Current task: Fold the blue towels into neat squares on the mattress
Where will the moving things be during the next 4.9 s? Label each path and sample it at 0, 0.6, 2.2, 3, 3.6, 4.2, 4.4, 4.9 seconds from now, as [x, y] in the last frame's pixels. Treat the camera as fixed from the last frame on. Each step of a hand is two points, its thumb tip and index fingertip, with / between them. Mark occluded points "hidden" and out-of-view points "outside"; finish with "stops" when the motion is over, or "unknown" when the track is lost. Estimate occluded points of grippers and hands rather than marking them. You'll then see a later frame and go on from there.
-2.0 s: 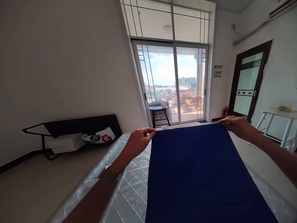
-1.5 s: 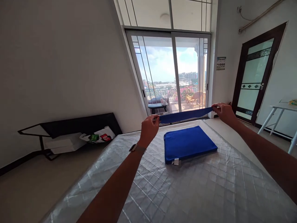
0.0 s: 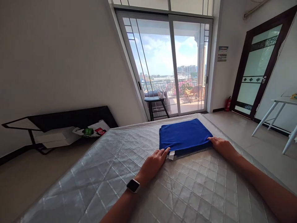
blue towel: [186, 134] [187, 135] hidden outside outside stops
stack of blue towels: [186, 139] [187, 141] hidden outside outside outside stops
left hand: [162, 156]/[169, 148] [173, 163]/[168, 152] unknown
right hand: [214, 142]/[208, 139] [217, 136]/[212, 137] unknown

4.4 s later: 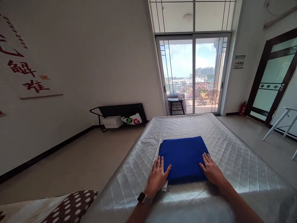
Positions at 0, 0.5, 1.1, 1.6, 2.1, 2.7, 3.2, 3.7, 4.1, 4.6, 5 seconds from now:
left hand: [170, 165]/[164, 156] [167, 164]/[159, 158] [178, 146]/[170, 142] [166, 148]/[159, 146] [185, 145]/[182, 140] [168, 143]/[164, 141] [166, 143]/[164, 141] [169, 140]/[166, 137] [193, 143]/[187, 139] [170, 146]/[164, 143] [171, 145]/[164, 142]
right hand: [199, 163]/[201, 154] [196, 148]/[198, 142] [197, 149]/[197, 143] [194, 139]/[195, 136] [194, 142]/[195, 137] [194, 141]/[195, 137] [195, 142]/[196, 137] [194, 142]/[196, 138] [194, 142]/[196, 138] stops

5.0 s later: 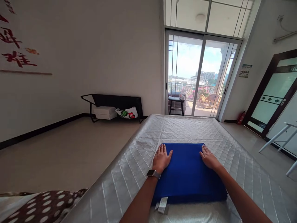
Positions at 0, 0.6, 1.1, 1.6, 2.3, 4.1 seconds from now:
left hand: [171, 150]/[163, 145] [169, 150]/[162, 145] [204, 153]/[199, 148] [174, 158]/[167, 150] [174, 158]/[166, 150] [173, 177]/[170, 165]
right hand: [199, 152]/[200, 146] [199, 153]/[200, 147] [200, 156]/[200, 148] [199, 154]/[201, 148] [203, 168]/[205, 159] [205, 179]/[206, 167]

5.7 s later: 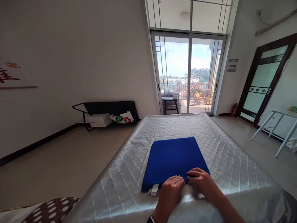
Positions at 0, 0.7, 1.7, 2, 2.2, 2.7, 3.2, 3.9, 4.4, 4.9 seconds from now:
left hand: [181, 181]/[186, 181] [181, 180]/[183, 180] [184, 179]/[186, 180] [185, 180]/[186, 181] [187, 177]/[187, 177] [196, 163]/[195, 154] [157, 173]/[154, 162] [194, 154]/[190, 146] [165, 152]/[159, 147] [160, 153]/[153, 149]
right hand: [189, 180]/[184, 181] [190, 180]/[186, 179] [193, 179]/[189, 176] [195, 178]/[192, 177] [196, 173]/[193, 175] [197, 169]/[194, 159] [197, 168]/[196, 159] [192, 153]/[191, 145] [191, 151]/[192, 145] [189, 141]/[190, 137]

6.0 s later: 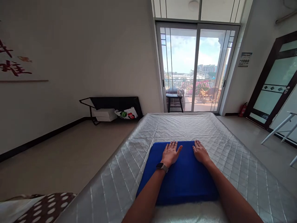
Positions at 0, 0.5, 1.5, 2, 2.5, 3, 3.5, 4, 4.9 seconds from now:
left hand: [181, 147]/[176, 142] [164, 147]/[157, 143] [181, 146]/[176, 140] [173, 155]/[167, 148] [161, 156]/[154, 150] [160, 157]/[154, 150] [156, 157]/[153, 152] [196, 192]/[194, 176] [198, 197]/[199, 181]
right hand: [193, 147]/[194, 140] [194, 146]/[195, 140] [193, 154]/[196, 146] [193, 153]/[196, 146] [194, 153]/[196, 145] [200, 181]/[202, 168] [201, 191]/[202, 174] [217, 181]/[213, 174] [209, 178]/[208, 165]

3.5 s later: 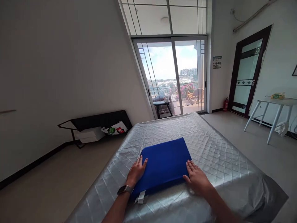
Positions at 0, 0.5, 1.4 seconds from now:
left hand: [145, 160]/[143, 156] [180, 177]/[178, 166] [181, 180]/[182, 168]
right hand: [183, 175]/[185, 163] [194, 163]/[192, 160] [188, 163]/[188, 154]

